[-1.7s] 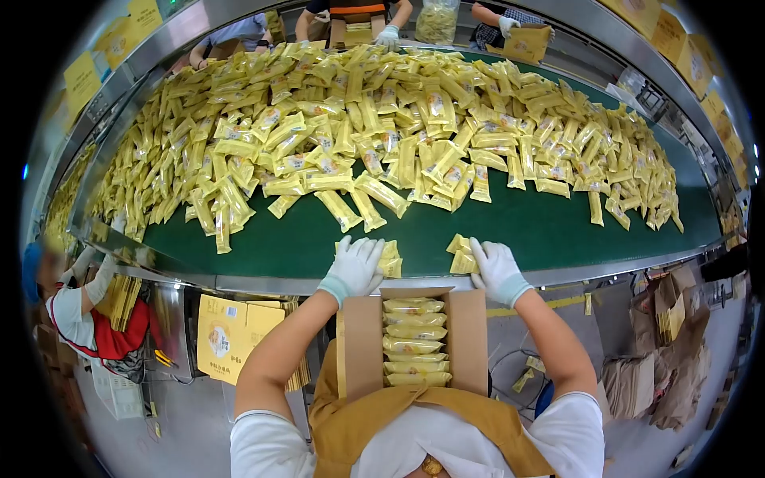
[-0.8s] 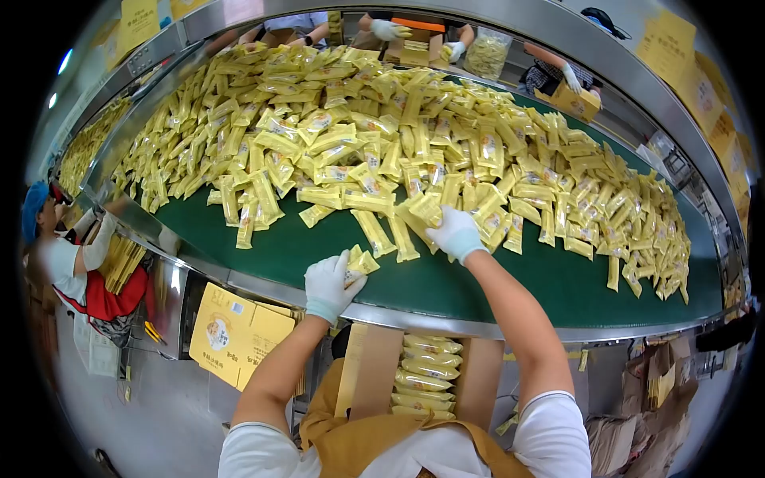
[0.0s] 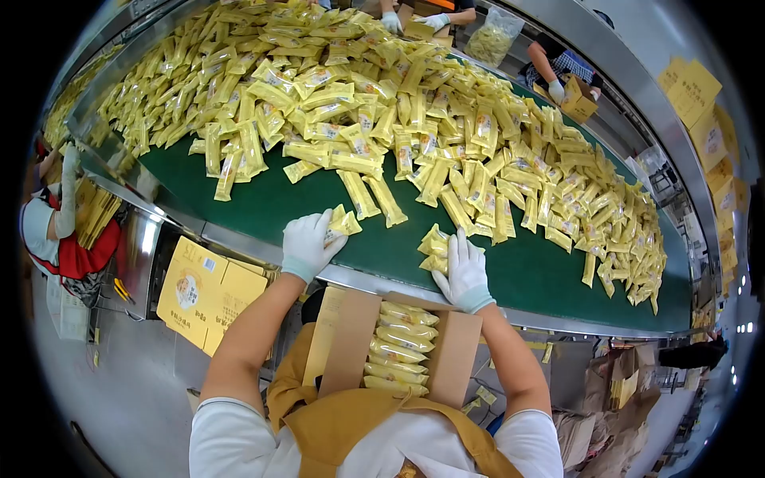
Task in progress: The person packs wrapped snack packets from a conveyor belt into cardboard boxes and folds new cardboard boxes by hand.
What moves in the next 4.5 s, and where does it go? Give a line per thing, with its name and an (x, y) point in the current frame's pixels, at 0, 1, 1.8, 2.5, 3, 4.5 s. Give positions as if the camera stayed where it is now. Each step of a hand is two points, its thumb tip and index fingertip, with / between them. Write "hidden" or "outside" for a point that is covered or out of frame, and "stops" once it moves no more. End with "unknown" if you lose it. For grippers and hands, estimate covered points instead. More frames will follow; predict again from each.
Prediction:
yellow cardboard box: (397, 351) (397, 351) (427, 367) (438, 374) (462, 269) hidden
yellow cardboard box: hidden hidden hidden hidden (395, 374) (394, 348)
bunch of yellow snack packets: (337, 225) (400, 267) (412, 343) hidden hidden hidden
bunch of yellow snack packets: (439, 250) (397, 373) hidden hidden hidden hidden
left hand: (343, 237)/(330, 211) (394, 297)/(389, 237) (412, 395)/(429, 347) (332, 324)/(337, 307) (392, 310)/(393, 287) (350, 319)/(319, 299)
right hand: (434, 274)/(454, 236) (410, 377)/(405, 344) (448, 363)/(462, 355) (495, 334)/(496, 326) (537, 302)/(527, 296) (443, 333)/(467, 330)

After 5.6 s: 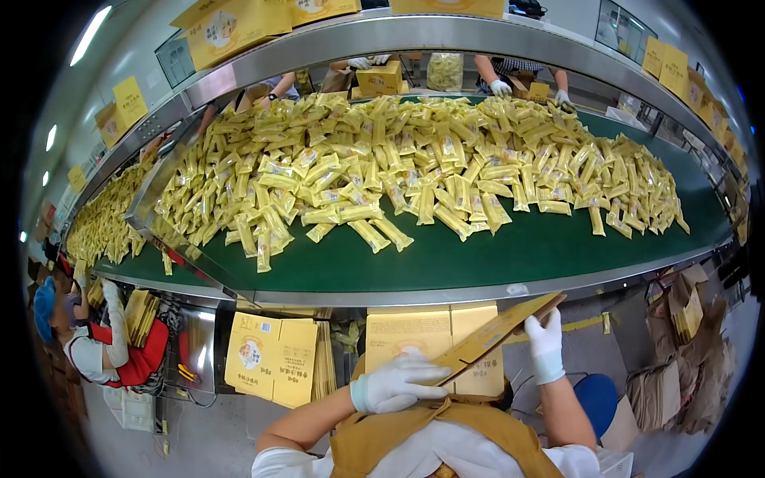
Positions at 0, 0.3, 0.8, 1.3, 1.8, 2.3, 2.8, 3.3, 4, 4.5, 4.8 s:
yellow cardboard box: (478, 347) (463, 340) (434, 349) (428, 351) (442, 323) (449, 340) (436, 349) stops
bunch of yellow snack packets: hidden hidden hidden hidden hidden hidden hidden hidden (393, 262) (378, 279) (384, 255)
left hand: (412, 399)/(442, 392) (417, 397)/(416, 383) (431, 340)/(441, 314) (430, 367)/(443, 319) (420, 324)/(409, 270) (402, 340)/(419, 337) (386, 337)/(389, 334) (370, 248)/(362, 229) (399, 241)/(390, 221) (377, 294)/(379, 263) (373, 265)/(383, 247)
right hand: (526, 317)/(536, 299) (515, 312)/(518, 303) (471, 400)/(457, 356) (460, 354)/(495, 300) (511, 321)/(509, 308) (479, 336)/(498, 290) (478, 335)/(492, 302) (483, 233)/(488, 214) (445, 234)/(454, 215) (471, 261)/(476, 231) (486, 261)/(493, 237)

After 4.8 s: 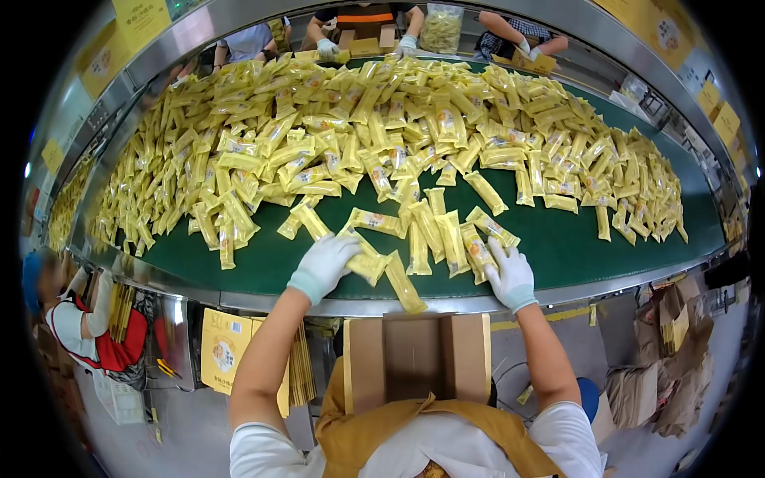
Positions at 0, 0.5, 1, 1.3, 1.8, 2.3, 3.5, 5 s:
bunch of yellow snack packets: (362, 259) (385, 257) (388, 272) (384, 265) (374, 269) (389, 232) (365, 315) (414, 338)
bunch of yellow snack packets: (498, 258) (526, 242) (492, 226) (476, 238) (492, 253) (495, 228) (418, 375) (415, 378)
left hand: (349, 270)/(361, 250) (371, 268)/(381, 253) (376, 277)/(381, 266) (370, 270)/(377, 252) (375, 294)/(370, 244) (383, 256)/(387, 211) (358, 343)/(382, 267) (329, 199)/(311, 179)
right hand: (483, 269)/(494, 241) (524, 256)/(540, 234) (490, 244)/(500, 220) (485, 254)/(491, 241) (485, 282)/(513, 241) (486, 241)/(500, 223) (436, 398)/(419, 347) (433, 246)/(445, 200)

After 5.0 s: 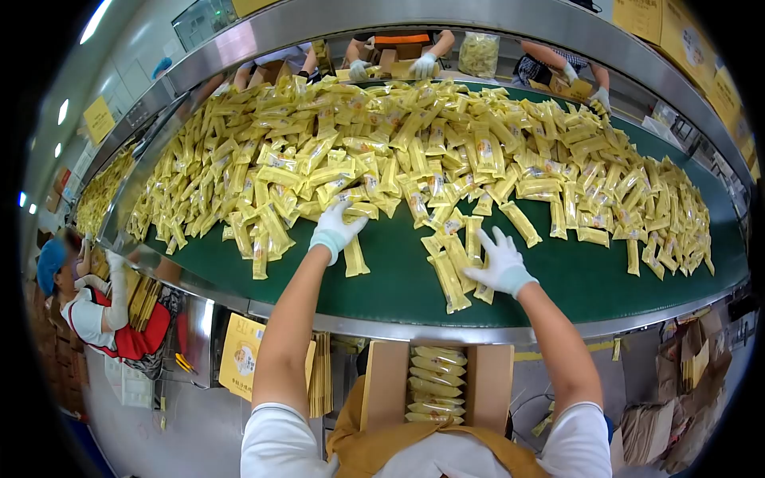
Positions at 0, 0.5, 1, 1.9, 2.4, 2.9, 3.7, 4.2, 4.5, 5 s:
bunch of yellow snack packets: (351, 249) (354, 274) (366, 284) (396, 247) (390, 263) (400, 276) (463, 261) (443, 288) (418, 287) (419, 366)
bunch of yellow snack packets: hidden (460, 283) (477, 304) (503, 265) (511, 278) (521, 275) (522, 291) (523, 298) (533, 312) (425, 409)
left hand: (366, 222)/(350, 200) (380, 247)/(371, 218) (383, 302)/(361, 273) (408, 256)/(386, 242) (396, 272)/(394, 246) (403, 302)/(385, 255) (487, 261)/(450, 257) (440, 323)/(435, 266) (420, 316)/(401, 254) (417, 344)/(428, 345)
right hand: (465, 276)/(480, 230) (434, 279)/(441, 233) (473, 305)/(482, 285) (502, 279)/(516, 270) (520, 290)/(526, 275) (504, 289)/(539, 267) (511, 314)/(531, 280) (517, 324)/(538, 278) (527, 319)/(531, 279) (430, 418)/(414, 399)

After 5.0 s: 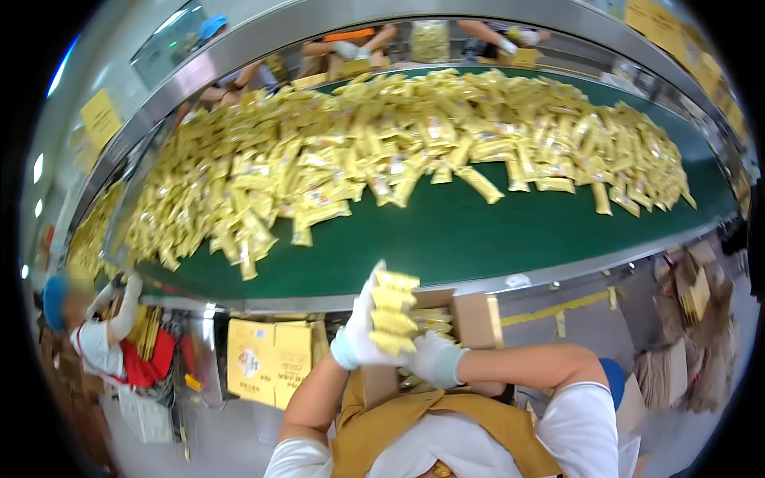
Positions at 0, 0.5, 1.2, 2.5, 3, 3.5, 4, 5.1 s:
bunch of yellow snack packets: (393, 312) (441, 332) (424, 323) stops
bunch of yellow snack packets: hidden hidden hidden (347, 250) (332, 247) (365, 278) (366, 276) (337, 269)
bunch of yellow snack packets: hidden hidden hidden (495, 247) (479, 227) (465, 225) (401, 223) (457, 245)
left hand: (385, 288)/(399, 292) (436, 342)/(438, 301) (361, 286)/(375, 275) (382, 254)/(380, 228) (331, 256)/(334, 238) (360, 289)/(372, 272) (360, 284)/(366, 269) (347, 278)/(339, 256)
right hand: (425, 376)/(406, 360) (418, 379)/(414, 361) (466, 302)/(453, 291) (457, 253)/(460, 224) (488, 239)/(484, 219) (471, 237)/(472, 222) (400, 235)/(408, 220) (466, 253)/(465, 234)

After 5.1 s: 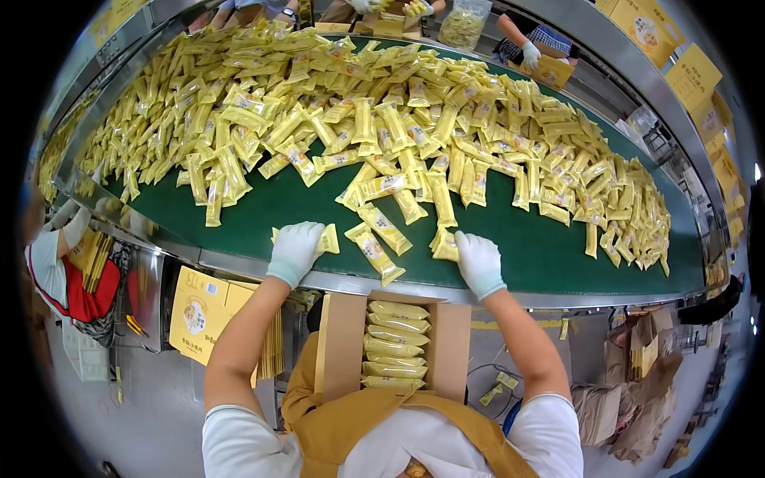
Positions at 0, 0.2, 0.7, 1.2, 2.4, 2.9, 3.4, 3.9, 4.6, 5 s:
yellow cardboard box: (393, 348) (393, 348) (393, 348) (393, 348) (414, 341) (473, 246) outside outside stops
yellow cardboard box: hidden hidden hidden hidden hidden (387, 345) (387, 345) (387, 345) (382, 333) (427, 360)
bunch of yellow snack packets: (314, 240) (315, 248) (319, 253) (411, 315) (449, 326) (517, 250) hidden hidden hidden hidden
bunch of yellow snack packets: (448, 246) (450, 260) (466, 252) (382, 376) (415, 377) (450, 260) hidden hidden hidden hidden
left hand: (323, 253)/(320, 226) (327, 269)/(323, 230) (317, 271)/(314, 231) (401, 344)/(405, 288) (329, 325)/(333, 310) (426, 306)/(387, 232) outside (400, 243)/(424, 214) (335, 310)/(318, 297) (381, 446)/(406, 420)
right hand: (456, 258)/(460, 238) (445, 284)/(458, 246) (457, 277)/(479, 233) (387, 383)/(376, 361) (490, 325)/(493, 314) (558, 280)/(550, 292) outside (520, 118)/(523, 87) (451, 334)/(474, 317) (539, 334)/(545, 315)

